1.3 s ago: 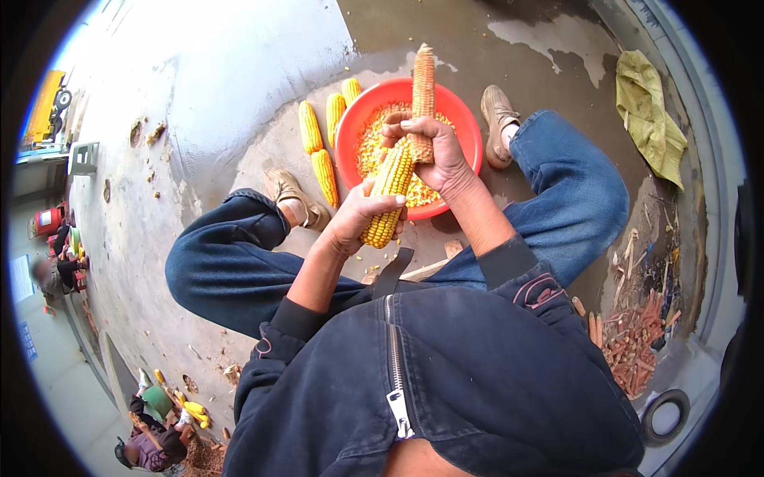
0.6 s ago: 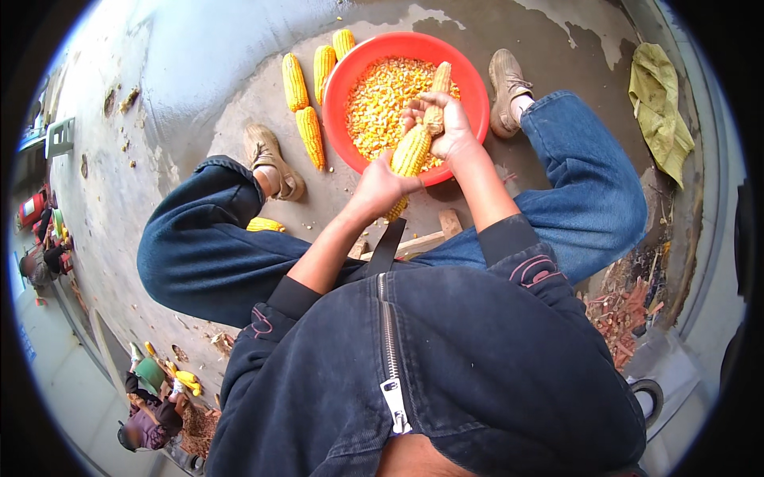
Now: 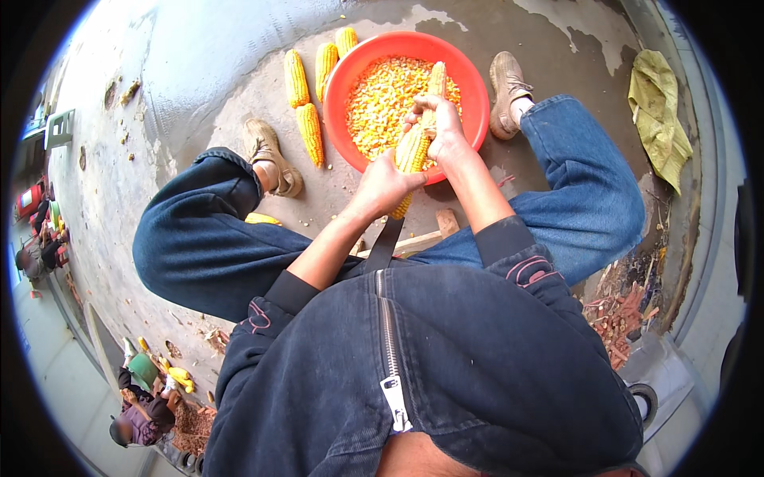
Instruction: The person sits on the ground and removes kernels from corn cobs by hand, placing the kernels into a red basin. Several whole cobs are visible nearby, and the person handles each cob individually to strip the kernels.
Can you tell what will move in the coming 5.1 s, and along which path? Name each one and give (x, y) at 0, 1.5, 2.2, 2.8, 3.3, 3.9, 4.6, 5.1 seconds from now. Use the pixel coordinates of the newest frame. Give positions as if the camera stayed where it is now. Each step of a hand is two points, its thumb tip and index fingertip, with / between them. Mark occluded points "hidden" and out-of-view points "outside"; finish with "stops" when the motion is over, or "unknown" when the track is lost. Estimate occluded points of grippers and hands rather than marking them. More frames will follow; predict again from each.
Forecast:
yellow ear of corn: (409, 161) (400, 162) (401, 166) (396, 166) (393, 141) (399, 147) (402, 147) (397, 153)
bare stripped corn cob: (434, 98) (434, 85) (410, 75) (395, 79) (439, 96) (411, 124) (413, 123) (407, 132)
left hand: (418, 178)/(403, 160) (415, 157)/(421, 163) (419, 170)/(412, 166) (416, 169)/(406, 164) (403, 150)/(382, 134) (410, 154)/(396, 134) stops
right hand: (417, 97)/(415, 102) (418, 99)/(414, 92) (404, 113)/(398, 101) (398, 120)/(388, 104) (430, 125)/(440, 108) (430, 134)/(402, 113) (417, 121)/(402, 109) (410, 133)/(413, 124)

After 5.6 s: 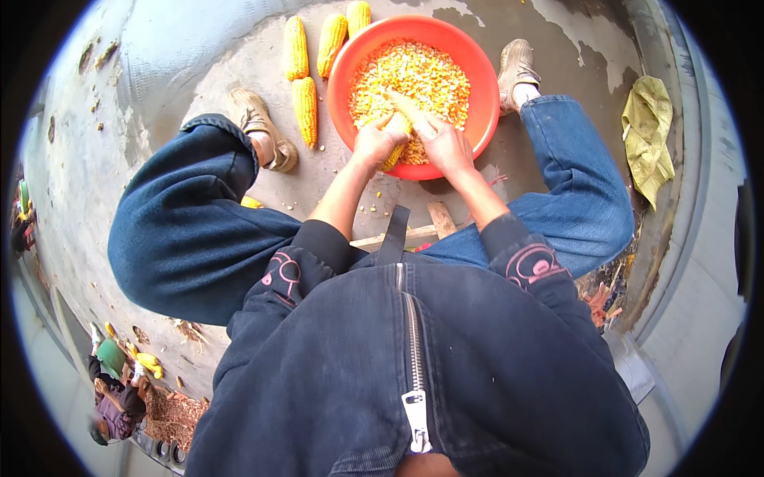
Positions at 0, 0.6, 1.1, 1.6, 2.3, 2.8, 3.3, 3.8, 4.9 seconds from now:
yellow ear of corn: (395, 136) (394, 140) (392, 136) (393, 134) (392, 134) (393, 140) (395, 116) (428, 117) (401, 142)
bare stripped corn cob: (412, 114) (414, 120) (411, 126) (409, 119) (408, 124) (403, 127) (439, 116) (447, 116) (432, 131)
left hand: (409, 136)/(397, 117) (404, 139)/(392, 117) (409, 152)/(398, 120) (405, 149)/(398, 121) (404, 145)/(401, 120) (407, 149)/(400, 124) (407, 136)/(393, 106) (403, 110)/(406, 99) (398, 108)/(393, 104)
right hand: (412, 121)/(414, 111) (417, 117)/(417, 116) (417, 125)/(414, 125) (418, 127)/(422, 117) (416, 130)/(416, 116) (412, 133)/(414, 124) (430, 110)/(430, 119) (423, 128)/(411, 115) (389, 158)/(390, 138)

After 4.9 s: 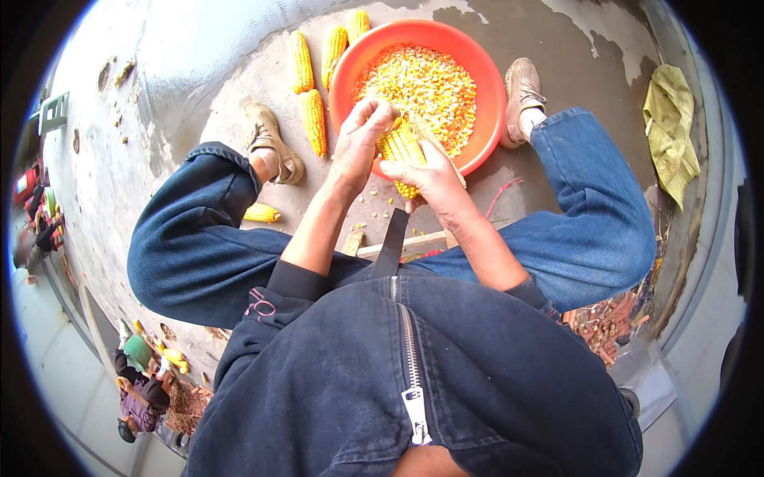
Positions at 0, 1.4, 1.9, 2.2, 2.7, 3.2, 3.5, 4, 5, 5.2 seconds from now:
yellow ear of corn: (400, 149) (410, 153) (405, 147) (407, 148) (415, 141) (419, 141) (421, 142) (420, 131) (406, 131) (411, 122)
left hand: (394, 115)/(391, 112) (411, 125)/(410, 111) (404, 119)/(405, 103) (406, 125)/(408, 106) (422, 117)/(417, 84) (422, 107)/(415, 77) (414, 101)/(388, 68) (407, 87)/(407, 78) (376, 78)/(383, 83) (378, 77)/(388, 81)
right hand: (386, 166)/(389, 146) (398, 169)/(399, 156) (393, 171)/(396, 149) (394, 175)/(401, 148) (400, 168)/(413, 141) (400, 167)/(420, 135) (401, 168)/(424, 136) (407, 165)/(432, 139) (407, 170)/(425, 134) (400, 158)/(415, 127)

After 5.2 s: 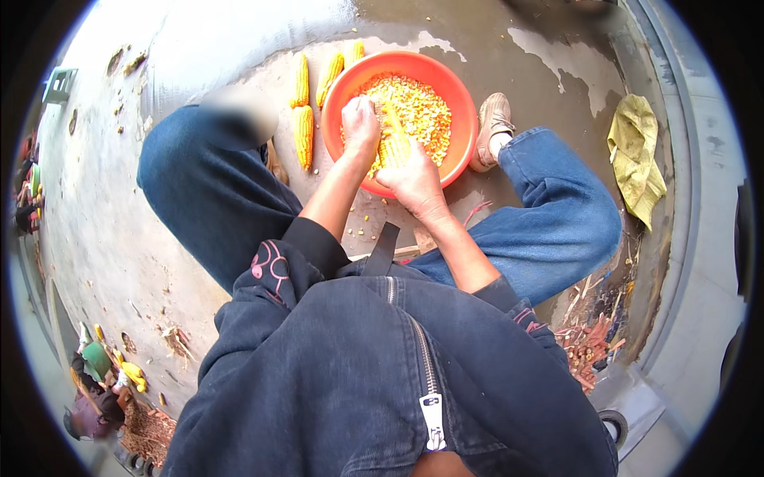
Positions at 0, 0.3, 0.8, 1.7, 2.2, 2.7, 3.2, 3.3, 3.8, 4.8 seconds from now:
yellow ear of corn: (392, 138) (396, 145) (378, 152) (392, 149) (395, 148) stops
bare stripped corn cob: hidden hidden (402, 153) (403, 138) (402, 133) (403, 134) (402, 139) (398, 147) (400, 146) (397, 139)
left hand: (366, 98)/(374, 104) (373, 100)/(383, 102) (377, 138)/(385, 145) (375, 140)/(390, 143) (376, 139)/(392, 142) (377, 136)/(391, 141) (375, 141)/(386, 142) (373, 143)/(383, 144) (378, 141)/(389, 146) (382, 137)/(389, 140)
right hand: (380, 166)/(395, 141) (393, 154)/(391, 150) (406, 148)/(413, 157) (399, 139)/(400, 128) (398, 135)/(401, 125) (396, 129)/(403, 126) (395, 140)/(401, 135) (394, 143)/(401, 139) (397, 144)/(404, 141) (390, 134)/(397, 134)

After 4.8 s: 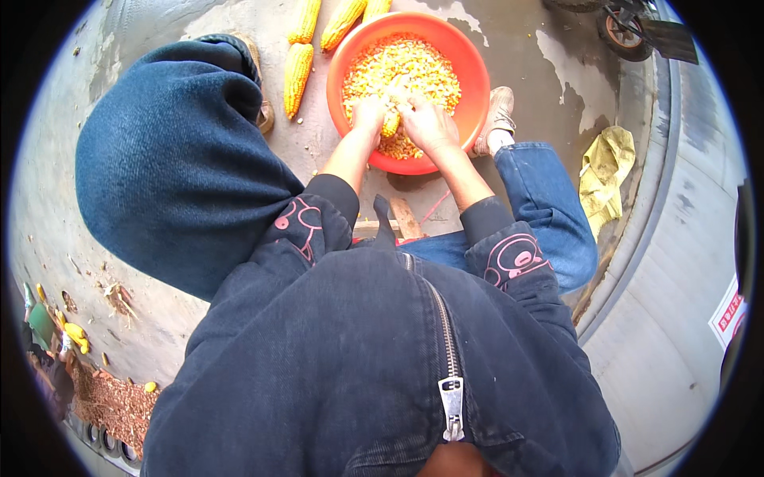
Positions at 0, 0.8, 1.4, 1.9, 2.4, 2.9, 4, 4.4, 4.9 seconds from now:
bare stripped corn cob: (406, 107) (403, 125) (411, 113) (410, 118) (434, 165) (418, 153) hidden hidden hidden
left hand: (379, 94)/(382, 98) (370, 94)/(378, 94) (381, 84)/(401, 84) (381, 88)/(396, 90) (373, 83)/(392, 89) (405, 88)/(413, 96) (407, 106)/(414, 112) (401, 99)/(404, 112) (392, 98)/(394, 114)
right hand: (402, 101)/(405, 101) (403, 124)/(402, 114) (402, 112)/(407, 108) (406, 113)/(407, 109) (424, 99)/(422, 110) (427, 88)/(413, 93) (409, 59)/(397, 63) (404, 56)/(391, 59) (404, 56)/(393, 57)

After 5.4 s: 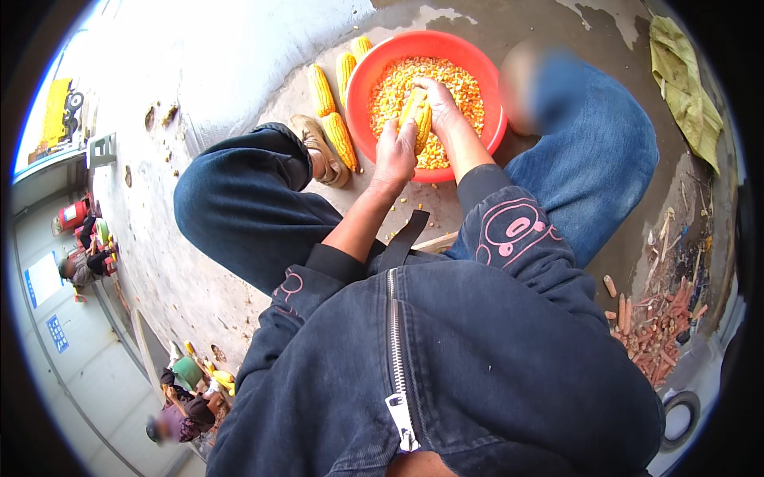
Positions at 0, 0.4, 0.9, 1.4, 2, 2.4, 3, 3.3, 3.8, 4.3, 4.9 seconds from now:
yellow ear of corn: (417, 119) (422, 114) (416, 118) (411, 120) (421, 117) (429, 115) (438, 110) (447, 106) (448, 103) (450, 101) (449, 111)
left hand: (411, 119)/(411, 124) (403, 115)/(428, 117) (407, 115)/(427, 122) (401, 119)/(415, 129) (405, 113)/(420, 126) (420, 114)/(411, 125) (427, 96)/(438, 123) (424, 95)/(446, 121) (416, 86)/(446, 109) (422, 90)/(443, 115) (434, 87)/(448, 97)
right hand: (415, 75)/(410, 80) (412, 65)/(403, 74) (400, 69)/(393, 77) (398, 71)/(392, 80) (411, 68)/(405, 77) (420, 75)/(415, 82) (433, 60)/(429, 66) (438, 59)/(434, 66) (444, 53)/(439, 62) (443, 52)/(441, 60) (433, 59)/(422, 63)

